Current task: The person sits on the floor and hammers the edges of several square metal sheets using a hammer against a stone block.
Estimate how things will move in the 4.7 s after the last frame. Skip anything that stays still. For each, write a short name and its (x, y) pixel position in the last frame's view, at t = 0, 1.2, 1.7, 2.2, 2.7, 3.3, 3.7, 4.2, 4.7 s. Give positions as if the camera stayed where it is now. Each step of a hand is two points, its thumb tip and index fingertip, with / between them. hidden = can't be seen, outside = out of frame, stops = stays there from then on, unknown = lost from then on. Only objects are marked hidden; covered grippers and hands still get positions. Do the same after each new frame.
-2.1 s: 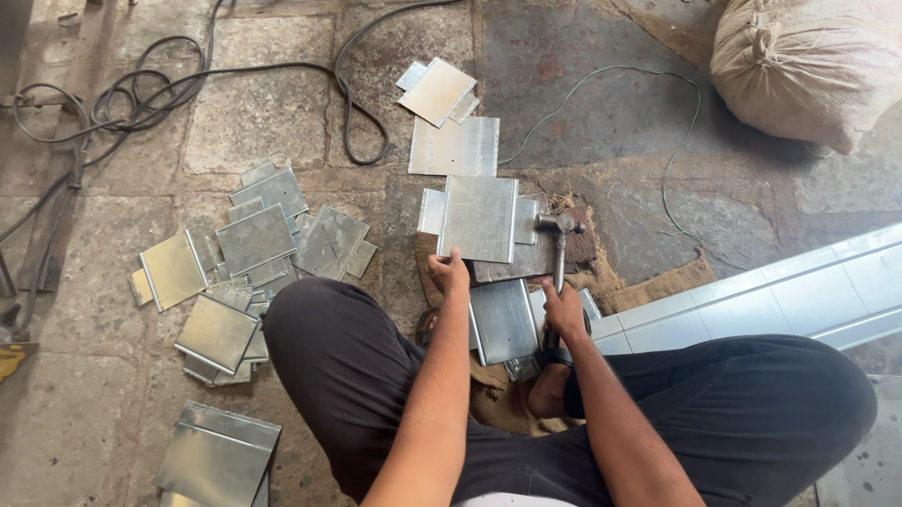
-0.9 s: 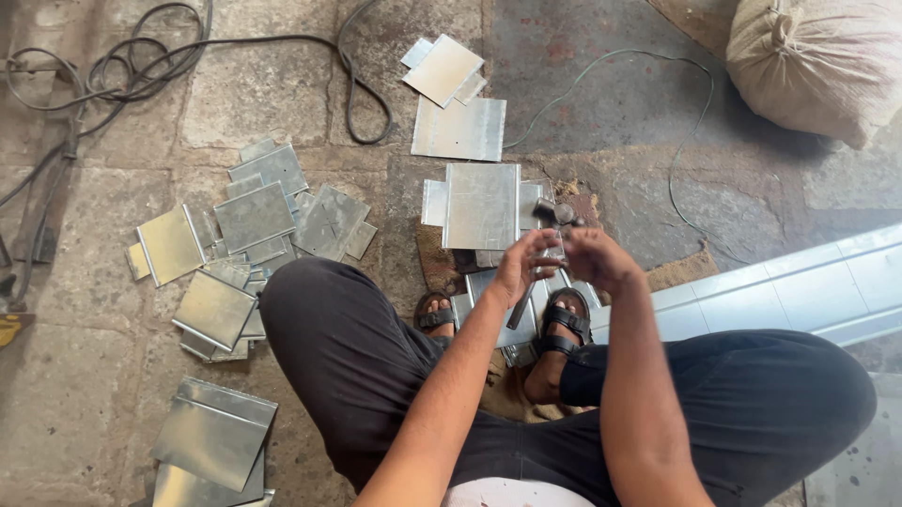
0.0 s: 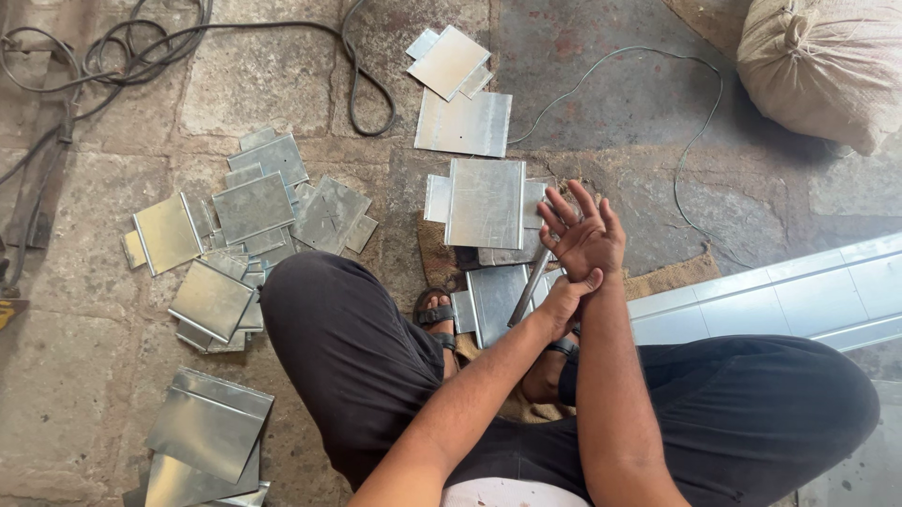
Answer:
ball-peen hammer: (541, 262) (573, 227) (569, 271) (712, 311) (647, 226) (615, 235) (639, 268) (743, 254) (606, 210)
left hand: (599, 268)/(604, 279) (509, 219)/(499, 188) (509, 202)/(505, 178) (509, 211)/(506, 184) (512, 208)/(509, 182) stops
right hand: (607, 201)/(572, 184) (563, 264)/(567, 274) (568, 290)/(567, 312) (658, 323)/(630, 303) (649, 276)/(625, 296) (624, 279)/(604, 304) (615, 290)/(599, 290) (678, 306)/(652, 298) (615, 261)/(599, 289)

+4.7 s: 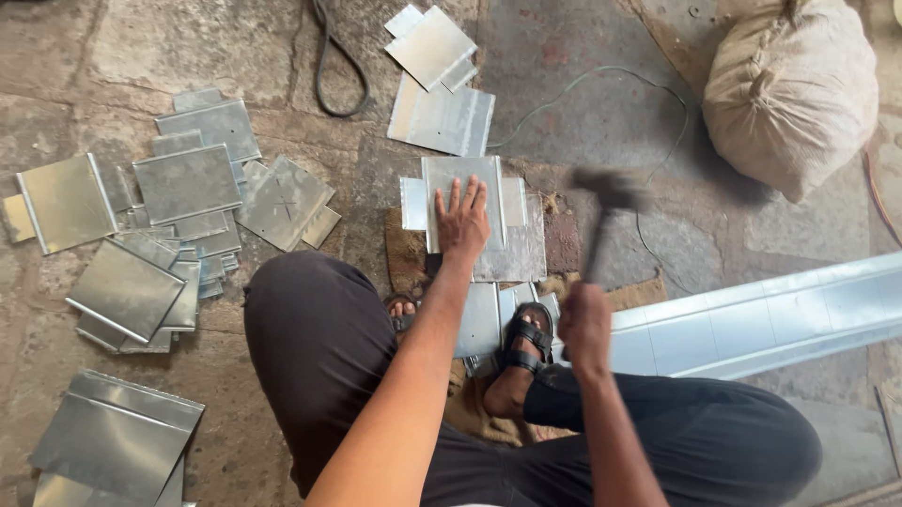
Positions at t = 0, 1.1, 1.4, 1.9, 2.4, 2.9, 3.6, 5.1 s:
ball-peen hammer: (596, 239) (532, 286) (746, 267) (569, 253) (575, 282) (814, 336) (828, 322) (575, 259)
square metal sheet with side tabs: (464, 204) (475, 226) (475, 226) (476, 222) (474, 225) (475, 225) (475, 224) (477, 235)
left hand: (485, 207)/(483, 180) (481, 222)/(482, 192) (483, 223)/(484, 192) (484, 220)/(484, 188) (483, 222)/(482, 191) (484, 223)/(483, 191) (484, 221)/(483, 192) (485, 235)/(484, 204)
right hand: (592, 287)/(571, 310) (537, 309)/(532, 313) (660, 312)/(634, 303) (568, 293)/(560, 311) (559, 305)/(561, 305) (701, 329)/(658, 296) (717, 325)/(673, 292) (562, 280)/(566, 278)

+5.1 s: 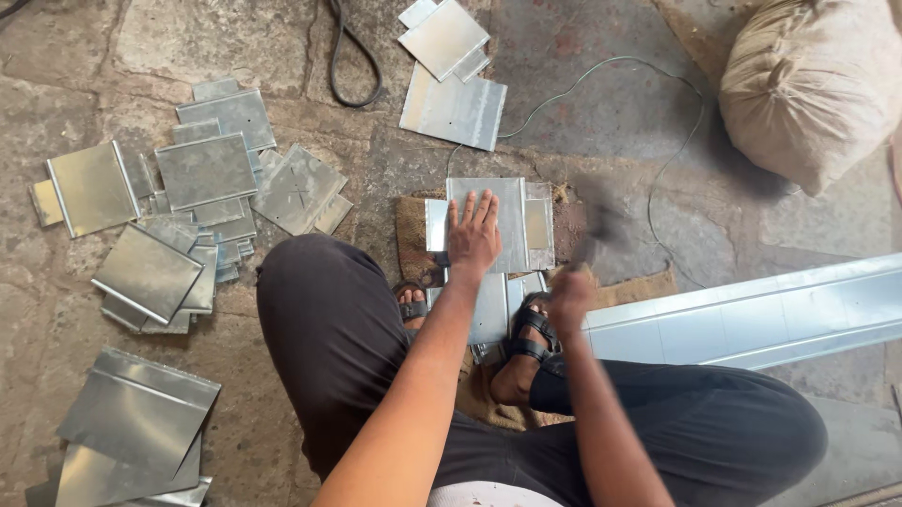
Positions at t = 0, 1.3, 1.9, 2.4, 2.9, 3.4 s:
ball-peen hammer: (585, 249) (693, 227) (773, 208) (629, 183) (568, 218) (561, 248)
left hand: (495, 225)/(495, 195) (498, 224)/(498, 193) (500, 245)/(501, 214) (501, 237)/(503, 207) (502, 233)/(502, 202) (500, 226)/(500, 196)
right hand: (571, 270)/(575, 269) (629, 250)/(605, 250) (679, 248)/(644, 242) (623, 237)/(599, 257) (576, 237)/(560, 261) (561, 268)/(559, 282)

